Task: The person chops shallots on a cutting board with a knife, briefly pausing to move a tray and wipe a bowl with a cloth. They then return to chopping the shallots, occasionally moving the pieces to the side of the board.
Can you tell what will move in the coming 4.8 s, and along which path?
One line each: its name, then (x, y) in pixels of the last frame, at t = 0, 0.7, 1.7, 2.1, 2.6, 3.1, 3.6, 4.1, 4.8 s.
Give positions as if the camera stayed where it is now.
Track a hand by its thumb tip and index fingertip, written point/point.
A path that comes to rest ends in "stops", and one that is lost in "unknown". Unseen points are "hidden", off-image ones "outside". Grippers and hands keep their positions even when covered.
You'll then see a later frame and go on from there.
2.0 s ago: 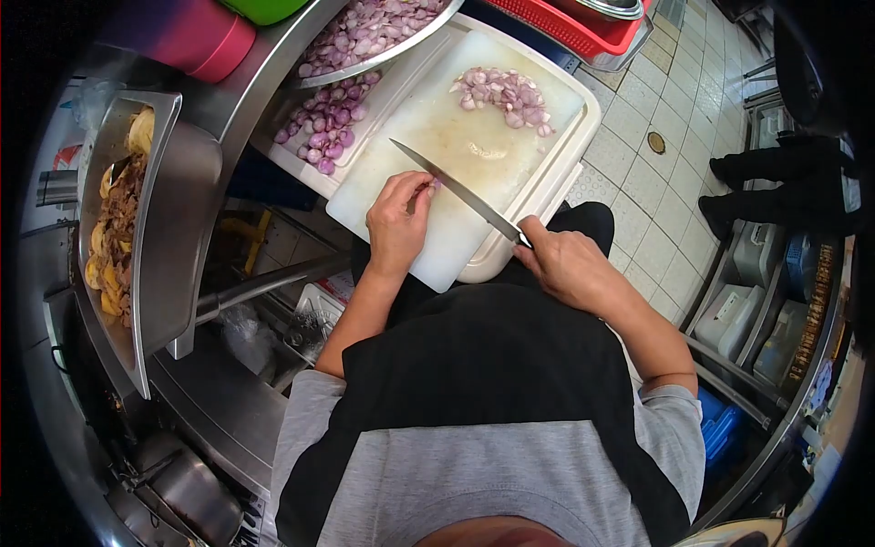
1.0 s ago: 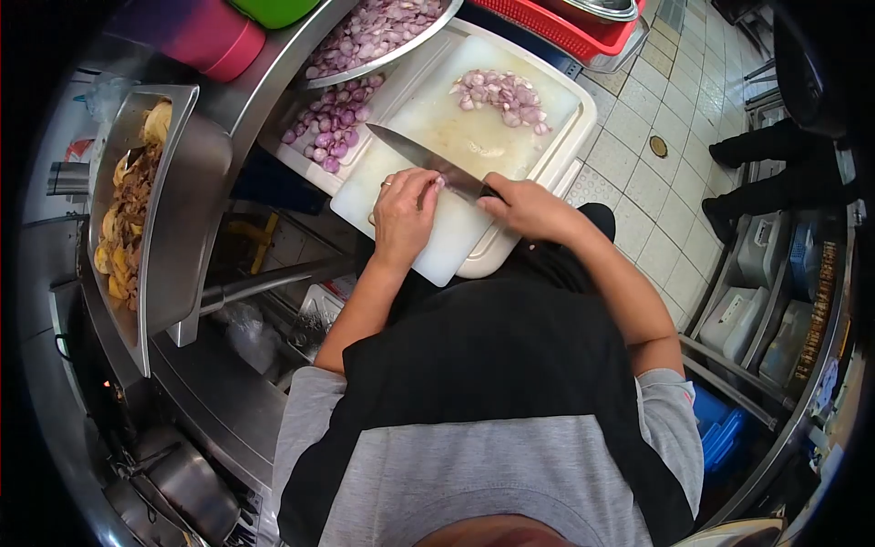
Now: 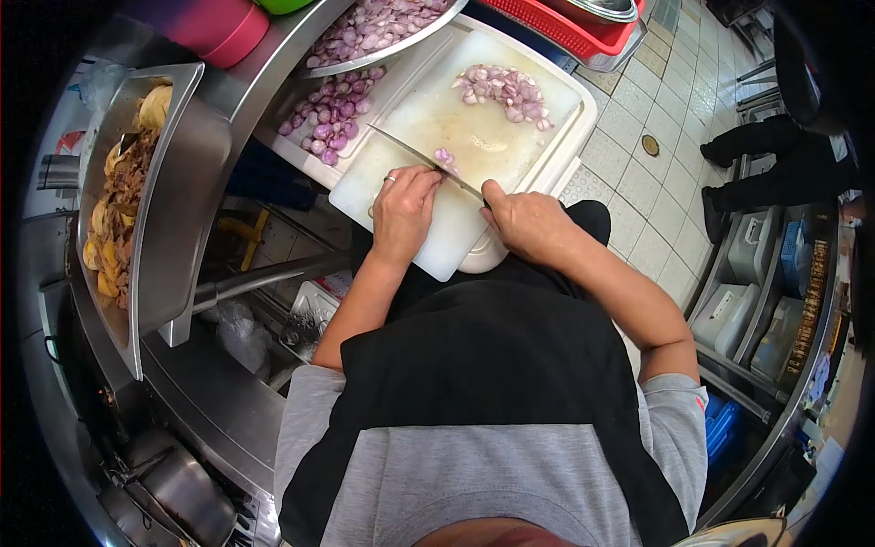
kitchen knife with black handle: (444, 172) (442, 170) (439, 170) (440, 172) (442, 174) (443, 171) (453, 197) (492, 168) (486, 185)
peeled shallot: (440, 175) (438, 175) (438, 177) (441, 177) (440, 177) (424, 158) (441, 142) (450, 164) (451, 163)
left hand: (436, 184)/(435, 178) (433, 186)/(432, 180) (433, 186)/(432, 180) (438, 187)/(440, 180) (436, 188)/(435, 181) (419, 161)/(422, 152) (437, 145)/(440, 136) (437, 171)/(440, 163) (444, 174)/(450, 165)

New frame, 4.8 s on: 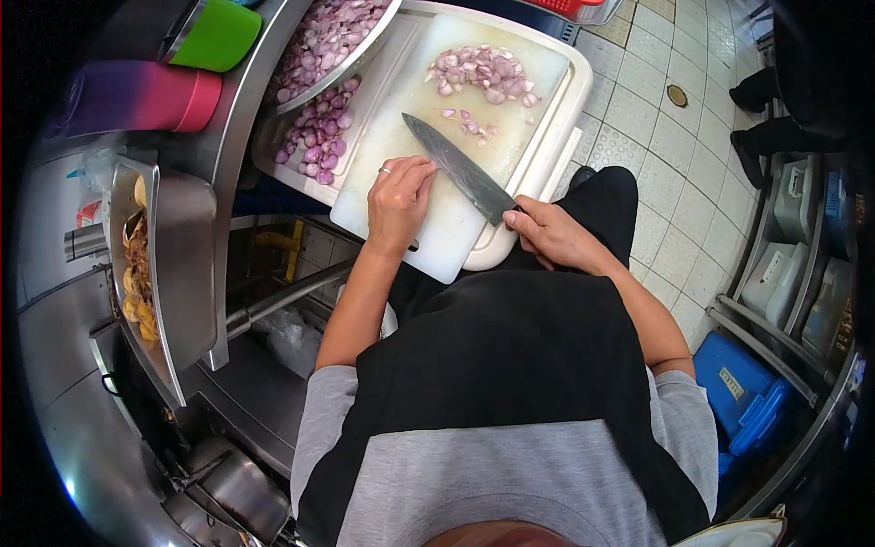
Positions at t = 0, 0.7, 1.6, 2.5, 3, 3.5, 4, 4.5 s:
kitchen knife with black handle: (472, 181) (483, 190) (506, 136) (459, 178) (443, 174) stops
peeled shallot: hidden hidden (411, 154) (436, 178) stops
left hand: (429, 176)/(431, 167) (428, 171)/(429, 164) (403, 163)/(401, 141) (429, 186)/(430, 174) (426, 187)/(428, 176) stops
right hand: (506, 213)/(519, 231) (518, 225)/(534, 227) (546, 181)/(565, 167) (507, 220)/(526, 205) (490, 211)/(506, 197) stops

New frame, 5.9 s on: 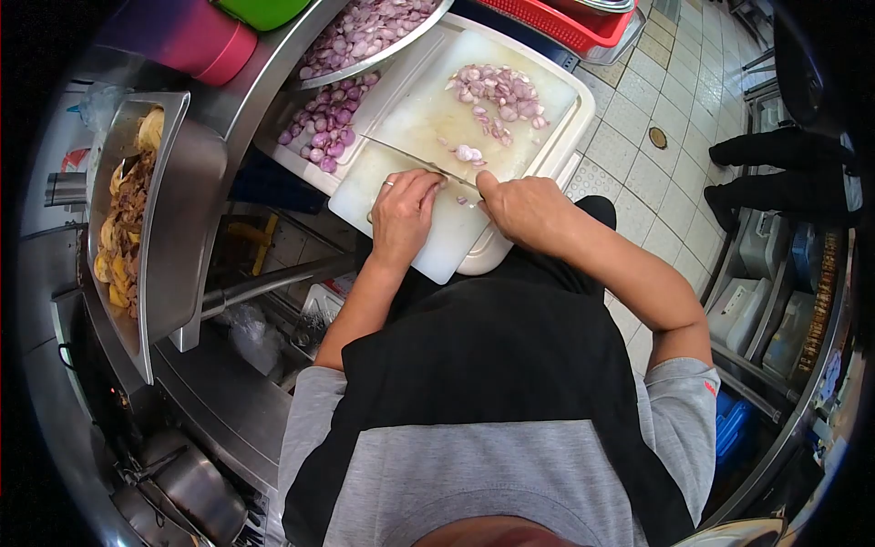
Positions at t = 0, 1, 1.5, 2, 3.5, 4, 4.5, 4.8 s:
kitchen knife with black handle: (442, 171) (477, 154) (459, 164) (453, 162) (459, 169) (448, 159) (483, 169) (511, 121)
peeled shallot: hidden hidden hidden hidden hidden hidden (347, 138) (396, 134)
left hand: (434, 188)/(435, 177) (446, 177)/(451, 166) (443, 179)/(447, 169) (441, 176)/(446, 167) (441, 180)/(441, 175) (434, 180)/(437, 172) (344, 146)/(344, 126) (398, 145)/(397, 126)
right hand: (483, 205)/(498, 189) (505, 183)/(520, 179) (503, 202)/(516, 186) (490, 200)/(508, 188) (497, 207)/(514, 194) (485, 193)/(498, 179) (526, 199)/(536, 188) (544, 150)/(553, 142)

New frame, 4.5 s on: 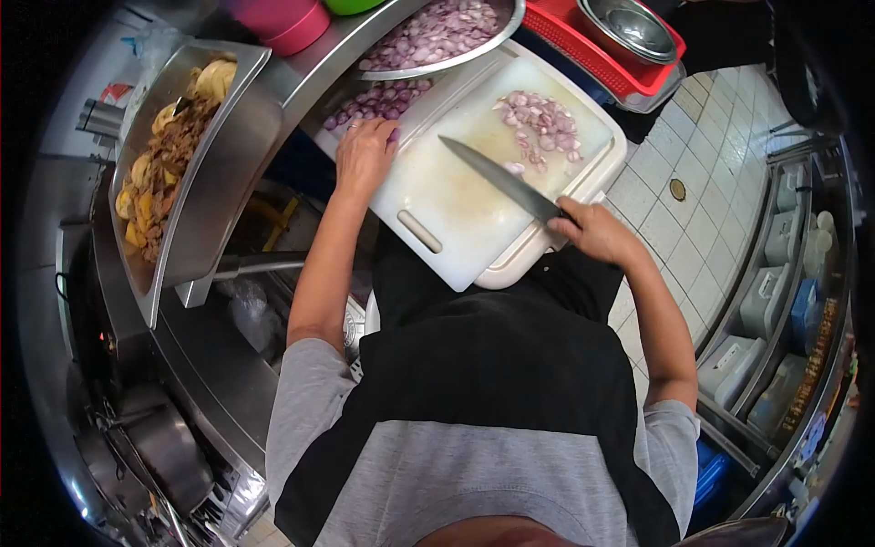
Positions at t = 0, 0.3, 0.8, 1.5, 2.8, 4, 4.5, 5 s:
kitchen knife with black handle: (517, 190) (550, 150) (497, 184) (487, 176) (486, 181) (494, 184) (490, 184) (485, 180)
peeled shallot: (394, 135) (442, 141) (481, 183) (482, 184) (479, 185) (486, 189) stops
left hand: (389, 143)/(393, 124) (442, 152)/(444, 134) (477, 191)/(476, 175) (475, 186)/(476, 178) (472, 188)/(473, 182) (479, 189)/(480, 182) (478, 194)/(480, 187) (476, 196)/(478, 189)
right hand: (552, 225)/(562, 216) (575, 183)/(585, 176) (533, 232)/(546, 220) (515, 217)/(531, 208) (517, 226)/(533, 216) (523, 228)/(536, 216) (521, 231)/(533, 221) (511, 227)/(527, 216)

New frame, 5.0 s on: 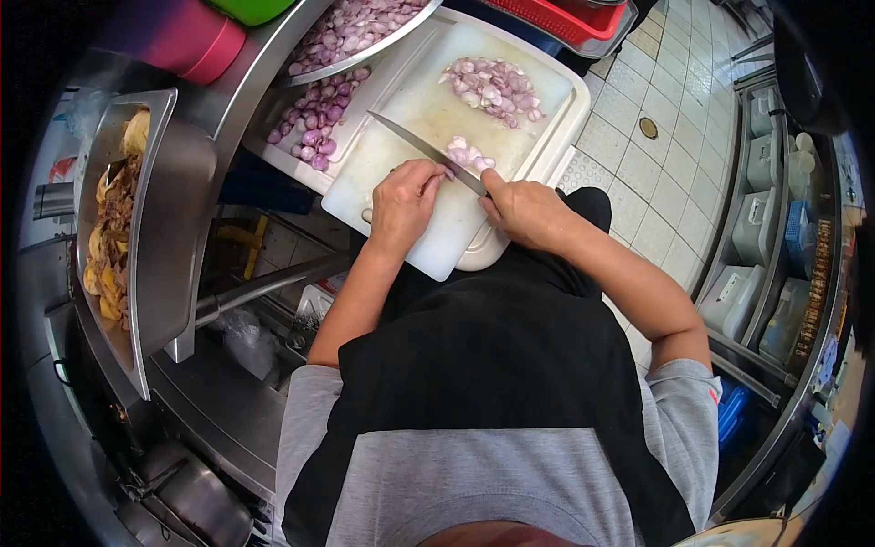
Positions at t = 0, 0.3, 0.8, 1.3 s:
kitchen knife with black handle: (444, 160) (460, 169) stops
right hand: (481, 204)/(496, 188) (500, 207)/(514, 190) stops

